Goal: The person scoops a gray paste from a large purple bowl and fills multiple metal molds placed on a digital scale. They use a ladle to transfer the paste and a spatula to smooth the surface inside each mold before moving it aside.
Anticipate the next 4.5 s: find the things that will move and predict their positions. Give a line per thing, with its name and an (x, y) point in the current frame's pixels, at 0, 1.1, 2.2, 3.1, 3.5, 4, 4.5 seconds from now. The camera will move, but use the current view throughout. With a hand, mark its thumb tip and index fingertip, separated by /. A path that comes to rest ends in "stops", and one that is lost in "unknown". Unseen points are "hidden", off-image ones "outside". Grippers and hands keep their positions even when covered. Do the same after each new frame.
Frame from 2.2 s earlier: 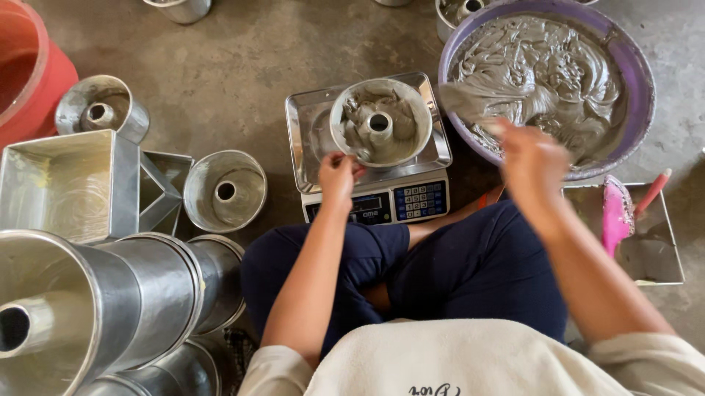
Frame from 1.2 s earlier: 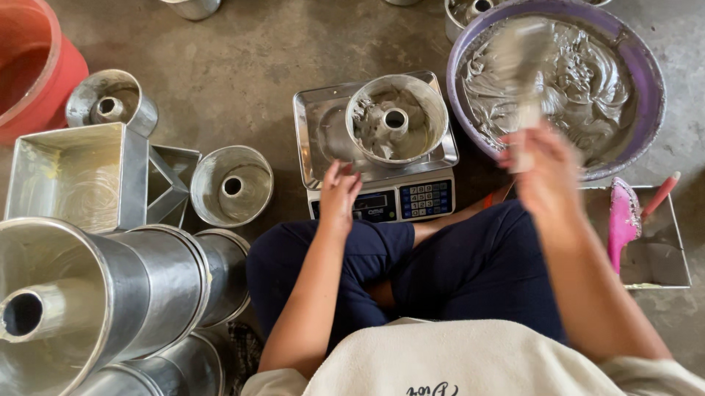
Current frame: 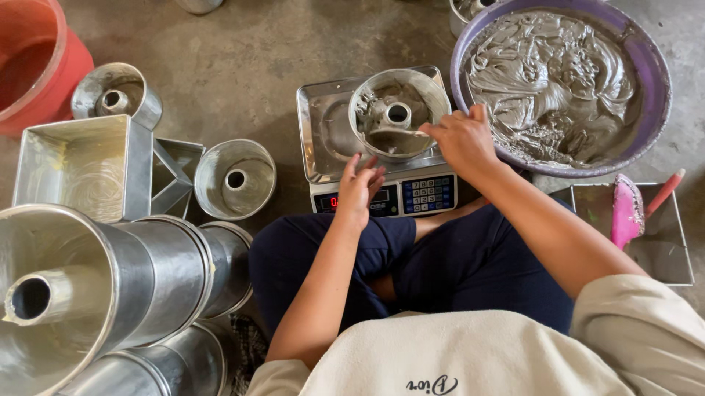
paste-coated white ladle: (399, 134) (595, 141) (491, 79) (375, 115) (371, 99) (345, 108) (344, 98)
small round metal tube mold: (399, 114) (399, 114) (399, 114) (403, 119) (400, 123) (390, 122) (383, 121)
left hand: (371, 171)/(358, 153) (317, 172)/(307, 154) (339, 165)/(332, 151) (362, 135)/(358, 124) (356, 123)/(358, 116) (344, 119)/(341, 113) (339, 126)/(334, 119)
right hand: (438, 135)/(424, 130) (634, 186)/(621, 170) (499, 123)/(492, 114) (386, 116)/(384, 101) (377, 76)/(377, 80) (353, 111)/(353, 101) (369, 99)/(364, 87)

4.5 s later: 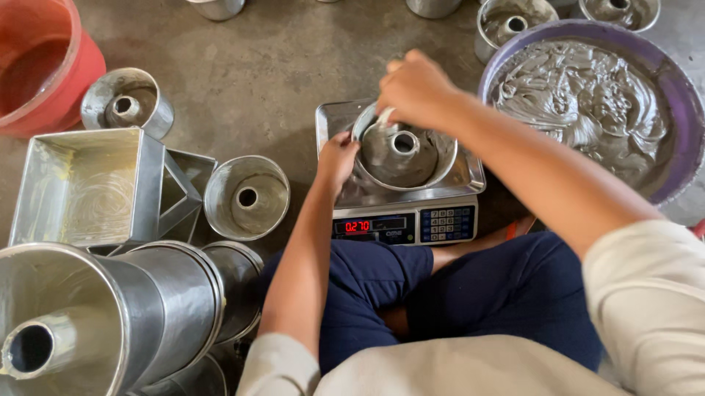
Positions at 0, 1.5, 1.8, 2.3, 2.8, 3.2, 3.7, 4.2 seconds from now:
paste-coated white ladle: (367, 119) (422, 129) (436, 142) outside (609, 174) (598, 187) (545, 152) (415, 142)
left hand: (357, 144)/(351, 135) (376, 179)/(370, 181) (415, 166)/(415, 170) (322, 199)/(326, 194) (333, 195)/(332, 187) (335, 195)/(333, 187) (335, 195)/(334, 188) (374, 176)/(370, 173)
right hand: (393, 121)/(388, 109) (451, 138)/(445, 132) (464, 168)/(459, 152) outside (647, 218)/(631, 201) (630, 208)/(620, 196) (568, 172)/(569, 162) (440, 163)/(440, 153)

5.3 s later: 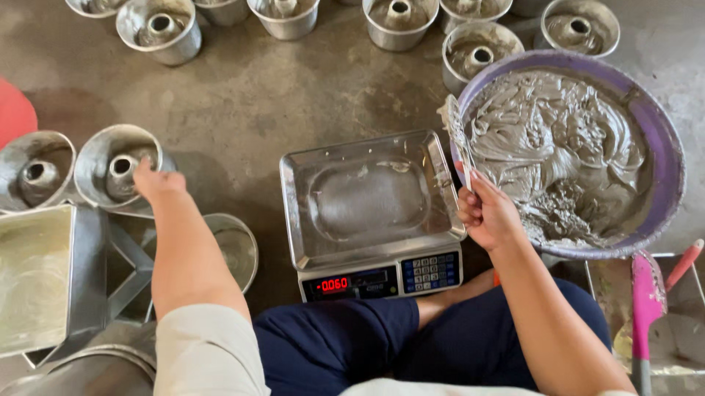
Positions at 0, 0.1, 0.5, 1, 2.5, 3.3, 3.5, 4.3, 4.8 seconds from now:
paste-coated white ladle: (458, 141) (452, 140) (464, 144) (509, 193) (494, 144) (462, 189) (485, 161) (548, 200) (548, 144)
small round metal tube mold: (224, 253) (224, 253) (224, 253) (208, 245) (408, 220) (467, 230) (460, 226) (401, 212) (441, 204)
left hand: (141, 150)/(143, 154) (156, 143)/(162, 146) (268, 258)/(284, 260) (224, 254)/(233, 252) (371, 240)/(359, 225) (418, 245)/(400, 222) (417, 241)/(401, 222) (361, 245)/(364, 231) (404, 234)/(398, 227)
right hand: (473, 176)/(459, 165) (468, 177)/(455, 168) (478, 183)/(461, 175) (523, 216)/(505, 203) (513, 167)/(508, 170) (525, 179)/(502, 180) (550, 167)/(543, 171) (575, 210)/(577, 205) (583, 181)/(586, 172)

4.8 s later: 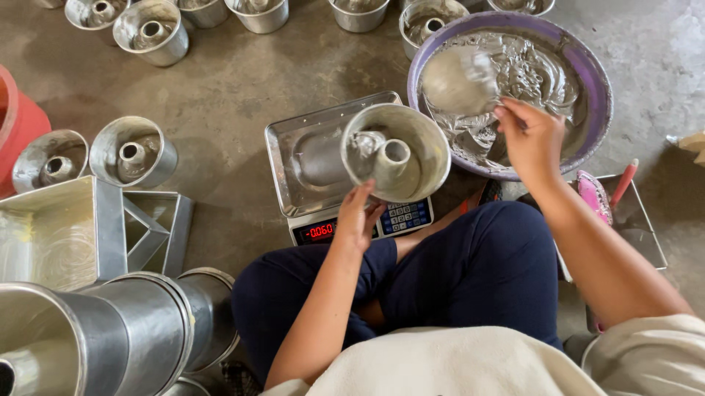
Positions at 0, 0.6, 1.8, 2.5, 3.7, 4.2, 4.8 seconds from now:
paste-coated white ladle: (467, 86) (418, 121) (475, 111) (393, 117) (529, 153) (339, 150) (392, 146)
small round metal tube mold: (395, 153) (413, 156) (383, 160) (366, 148) (350, 146) (359, 147) (352, 147)
left hand: (369, 184)/(367, 184) (386, 187)/(380, 184) (366, 198)/(363, 192) (360, 186)/(360, 187) (287, 202)/(280, 193) (350, 184)/(344, 182) (338, 201)/(328, 188)
right hand: (498, 112)/(501, 105) (453, 114)/(447, 111) (496, 132)/(493, 134) (420, 125)/(422, 125) (571, 172)/(561, 168) (372, 160)/(363, 152) (414, 163)/(403, 164)

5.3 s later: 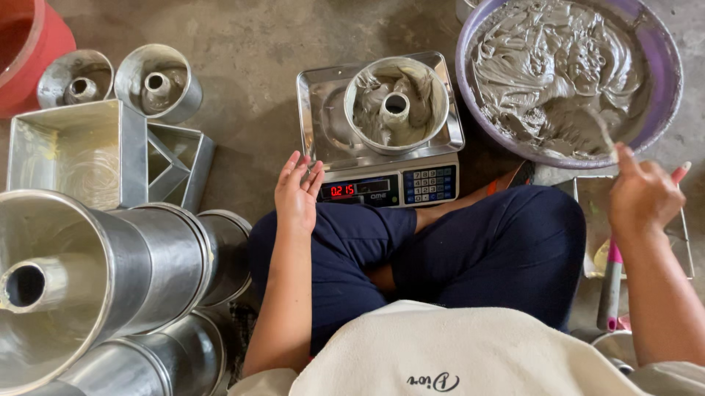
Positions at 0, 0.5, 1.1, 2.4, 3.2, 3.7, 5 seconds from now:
paste-coated white ladle: (595, 129) (577, 123) (383, 96) (589, 137) (401, 117) (390, 104) (337, 97)
small round metal tube mold: (395, 105) (395, 105) (395, 105) (395, 105) (402, 102) (406, 105) (374, 111)
left hand: (301, 167)/(298, 154) (304, 169)/(301, 156) (378, 151)/(380, 145) (301, 167)/(299, 151) (365, 125)/(363, 115) (359, 120)/(360, 108) (333, 118)/(331, 112)
right hand: (629, 173)/(619, 160) (613, 153)/(605, 146) (409, 117)/(406, 109) (628, 180)/(614, 164) (409, 106)/(409, 110) (409, 100)/(394, 89) (354, 100)/(347, 90)

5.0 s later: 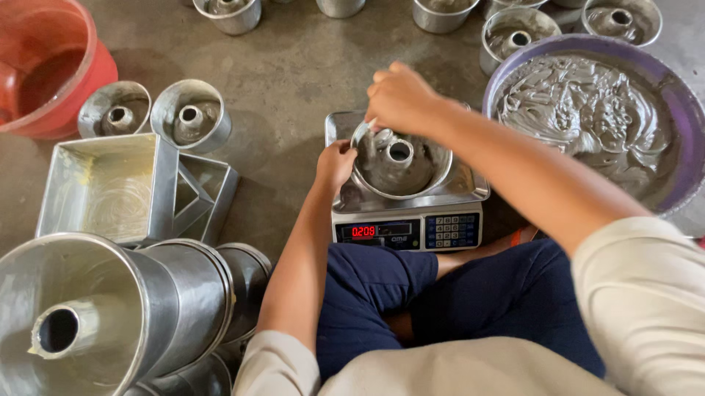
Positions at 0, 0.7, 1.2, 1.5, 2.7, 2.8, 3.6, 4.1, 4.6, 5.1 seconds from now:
paste-coated white ladle: (362, 132) (389, 118) (392, 120) (391, 123) (672, 105) (592, 189) (517, 71) (481, 62) (474, 72) (473, 119)
small round metal tube mold: (191, 116) (191, 116) (191, 116) (191, 116) (191, 116) (191, 116) (191, 116) (172, 95) (67, 107) (67, 107)
small round metal tube mold: (401, 151) (397, 151) (397, 148) (400, 148) (400, 145) (400, 144) (260, 101) (236, 104) (145, 85) (145, 85)
small round metal tube mold: (116, 113) (116, 113) (116, 113) (116, 113) (116, 113) (116, 113) (116, 113) (104, 97) (67, 107) outside
red plastic bucket: (46, 68) (46, 68) (46, 68) (46, 68) (46, 68) (46, 68) (46, 68) (95, 41) (65, 48) (5, 63)
left hand: (355, 149)/(352, 142) (352, 163)/(345, 157) (353, 152)/(344, 146) (355, 159)/(348, 160) (376, 176)/(359, 170) (374, 170)/(360, 169) (260, 137)/(255, 134) (243, 123)/(246, 135) (253, 93)/(242, 92) (303, 239)/(295, 224)
right hand: (379, 136)/(372, 126) (402, 107)/(413, 106) (408, 106)/(411, 108) (418, 119)/(417, 113) (661, 173)/(666, 155) (632, 204)/(624, 185) (531, 113)/(534, 91) (494, 98)/(495, 82) (489, 107)/(490, 95) (490, 155)/(486, 153)

